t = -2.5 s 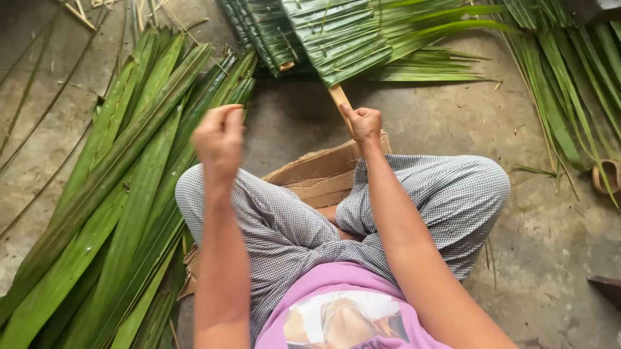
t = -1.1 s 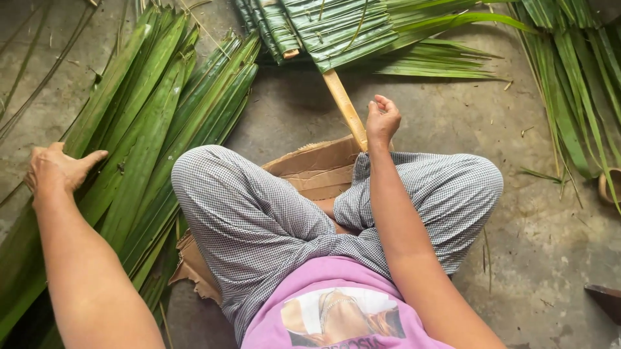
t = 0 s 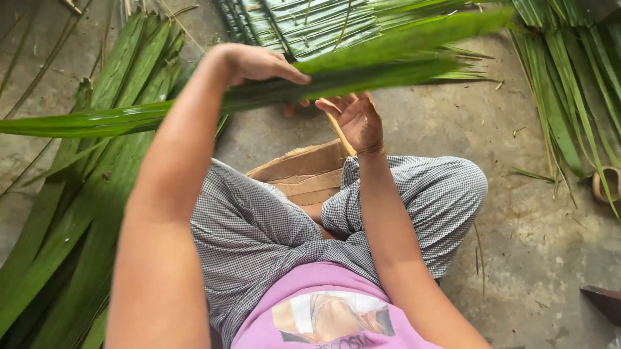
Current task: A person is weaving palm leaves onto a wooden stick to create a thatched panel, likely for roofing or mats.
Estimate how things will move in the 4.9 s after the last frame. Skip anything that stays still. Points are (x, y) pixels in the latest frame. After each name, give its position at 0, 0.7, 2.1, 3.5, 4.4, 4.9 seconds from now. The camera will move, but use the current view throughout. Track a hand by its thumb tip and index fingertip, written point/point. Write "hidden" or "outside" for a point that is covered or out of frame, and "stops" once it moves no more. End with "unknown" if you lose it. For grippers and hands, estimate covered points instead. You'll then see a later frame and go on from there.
bunch of long green palm leaves: (277, 89) (265, 103) (270, 111) (267, 110) (308, 87) (312, 83)
left hand: (305, 81)/(303, 104) (302, 90)/(300, 77) (325, 112)/(316, 82) (293, 95)/(289, 97) (316, 79)/(307, 87) (319, 77)/(311, 83)
right hand: (360, 101)/(348, 84) (343, 96)/(343, 96) (348, 79)/(353, 85) (329, 77)/(336, 84) (325, 72)/(334, 92) (346, 74)/(331, 88)

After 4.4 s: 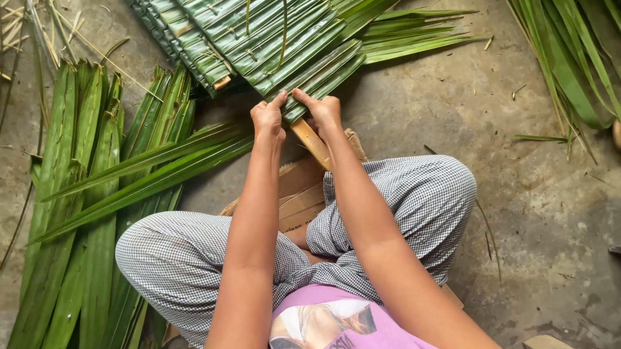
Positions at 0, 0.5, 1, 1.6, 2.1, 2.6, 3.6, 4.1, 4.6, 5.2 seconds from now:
thatched palm panel on wooden stick: (272, 34) (272, 34) (272, 34) (272, 34) (272, 34) (272, 34) (272, 34) (270, 35) (273, 40) (280, 44)
bunch of long green palm leaves: (272, 111) (275, 110) (339, 67) (344, 69) (343, 73) (343, 68) (347, 84) (344, 83) (339, 71) (336, 65)
left hand: (283, 93)/(277, 102) (285, 91)/(279, 98) (283, 96)/(281, 101) (288, 96)/(283, 100) (286, 97)/(280, 99) (283, 98)/(282, 100) (265, 96)/(276, 97) (263, 121)/(291, 121) (274, 120)/(297, 124) (261, 92)/(267, 98)
right hand: (289, 88)/(305, 104) (310, 91)/(299, 103) (365, 55)/(370, 75) (358, 62)/(365, 74) (331, 69)/(347, 71) (331, 64)/(331, 66) (330, 75)/(338, 85) (327, 73)/(334, 84) (322, 57)/(332, 70) (320, 53)/(320, 64)

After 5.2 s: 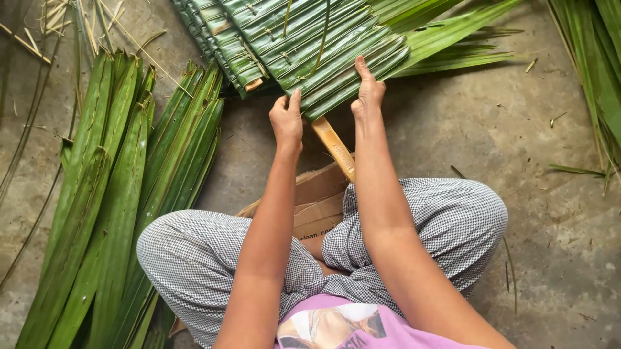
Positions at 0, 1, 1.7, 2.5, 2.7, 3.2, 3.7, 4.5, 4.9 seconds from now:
thatched palm panel on wooden stick: (318, 44) (323, 39) (311, 10) (310, 23) (302, 16) (302, 1) outside (311, 33) (312, 27)
thin stitching strip: (324, 34) (324, 34) (324, 34) (338, 9) outside (310, 68) (310, 110) (320, 85) (328, 90)
left hand: (297, 92)/(300, 97) (306, 92)/(308, 99) (304, 86)/(297, 77) (292, 23)/(294, 23) (292, 18)/(295, 18) (286, 66)/(287, 64) (302, 84)/(302, 83) (308, 86)/(307, 83) (310, 86)/(308, 85)
right hand: (358, 56)/(356, 67) (334, 71)/(351, 95) (334, 74)/(340, 80) (324, 90)/(325, 88) (322, 88)/(322, 86) (328, 80)/(332, 84) (333, 74)/(334, 77) (321, 86)/(326, 88) (330, 87)/(334, 91)

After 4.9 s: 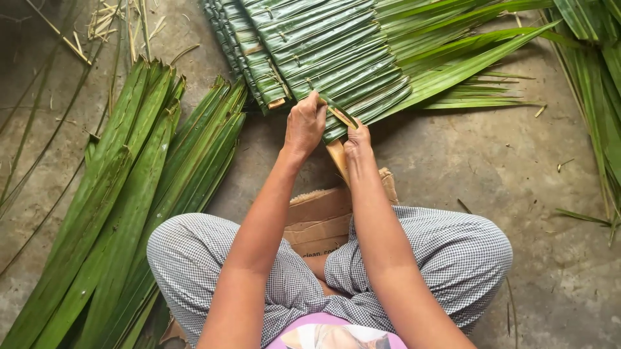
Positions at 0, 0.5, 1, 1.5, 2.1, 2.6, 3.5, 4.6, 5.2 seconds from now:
thatched palm panel on wooden stick: (332, 53) (320, 41) (315, 34) (325, 39) (329, 40) (335, 36) (340, 46) (333, 48) (336, 56)
bunch of long green palm leaves: (383, 105) (384, 104) (385, 104) (395, 110) (404, 103) (410, 96) (400, 93) (396, 95) (391, 101)
thin stitching strip: (346, 116) (376, 123) (364, 104) (365, 115) (384, 103) (387, 94) (369, 96) (363, 99) (343, 114)
left hand: (326, 108)/(324, 107) (328, 110)/(326, 110) (331, 112)/(329, 108) (310, 110)/(310, 112) (343, 125)/(345, 125) (355, 138)/(353, 135) (346, 125)/(350, 122) (344, 128)/(344, 125) (338, 123)/(332, 119)
right hand: (343, 110)/(347, 114) (336, 110)/(341, 110) (334, 111)/(338, 111) (352, 110)/(349, 112) (365, 106)/(368, 104) (361, 97)/(366, 98) (355, 93)/(359, 93) (351, 96)/(355, 101) (348, 109)/(352, 111)

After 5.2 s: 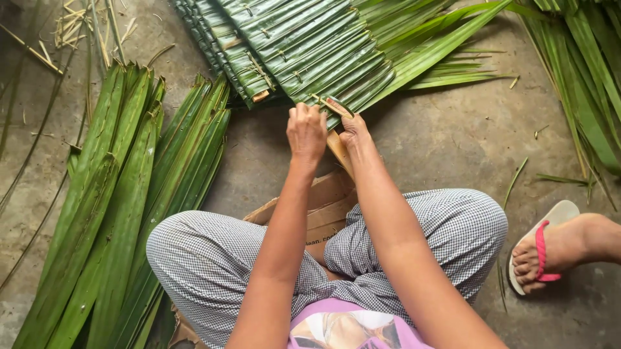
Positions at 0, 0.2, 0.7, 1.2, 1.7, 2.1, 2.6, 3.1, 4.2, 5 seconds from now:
bunch of long green palm leaves: (374, 90) (371, 90) (373, 92) (371, 91) (368, 93) (364, 89) (363, 92) (360, 85) (358, 79) (358, 79)
thin stitching strip: (332, 104) (332, 110) (331, 112) (322, 115) (325, 142) (340, 166) (345, 181) (339, 178) (330, 47) (328, 73)
left hand: (325, 115)/(318, 112) (326, 116)/(324, 115) (331, 111)/(331, 114) (360, 129)/(361, 130) (364, 136)/(373, 145) (377, 191)/(396, 208) (393, 225)/(402, 243) (414, 188)/(436, 195) (287, 37)/(294, 35) (285, 122)/(280, 115)
right hand: (332, 101)/(337, 103) (335, 110)/(338, 109) (331, 105)/(333, 104) (328, 112)/(323, 112) (321, 107)/(315, 109) (319, 93)/(315, 97) (318, 101)/(315, 100) (319, 95)/(317, 98) (332, 107)/(330, 112) (341, 102)/(344, 111)

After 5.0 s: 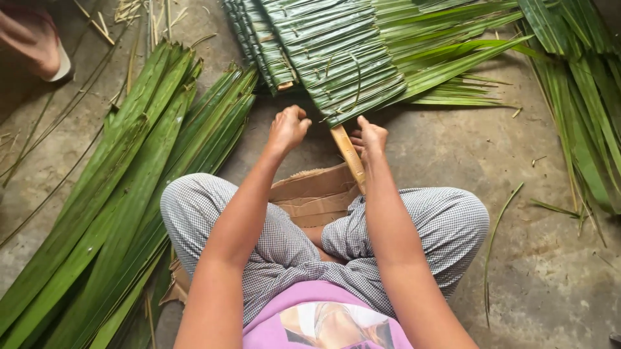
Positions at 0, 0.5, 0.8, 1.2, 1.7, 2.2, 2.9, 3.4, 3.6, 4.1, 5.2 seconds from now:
thatched palm panel on wooden stick: (340, 53) (343, 72) (353, 79) (355, 69) (349, 69) (344, 62) stops
left hand: (308, 123)/(303, 117) (298, 161)/(292, 156) (303, 163)/(298, 158) (313, 164)/(309, 159) (314, 164)/(309, 158) (145, 169)/(143, 163) (114, 192)/(111, 189) (175, 176)/(145, 167) (183, 184)/(151, 166) (176, 179)/(151, 160) (158, 172)/(150, 176)
right hand: (362, 114)/(362, 124) (334, 156)/(349, 157) (344, 150)/(358, 153) (338, 134)/(351, 137) (335, 131)/(350, 136) (360, 134)/(370, 124) (358, 144)/(362, 136) (355, 143)/(358, 135) (354, 140)/(358, 130) stops

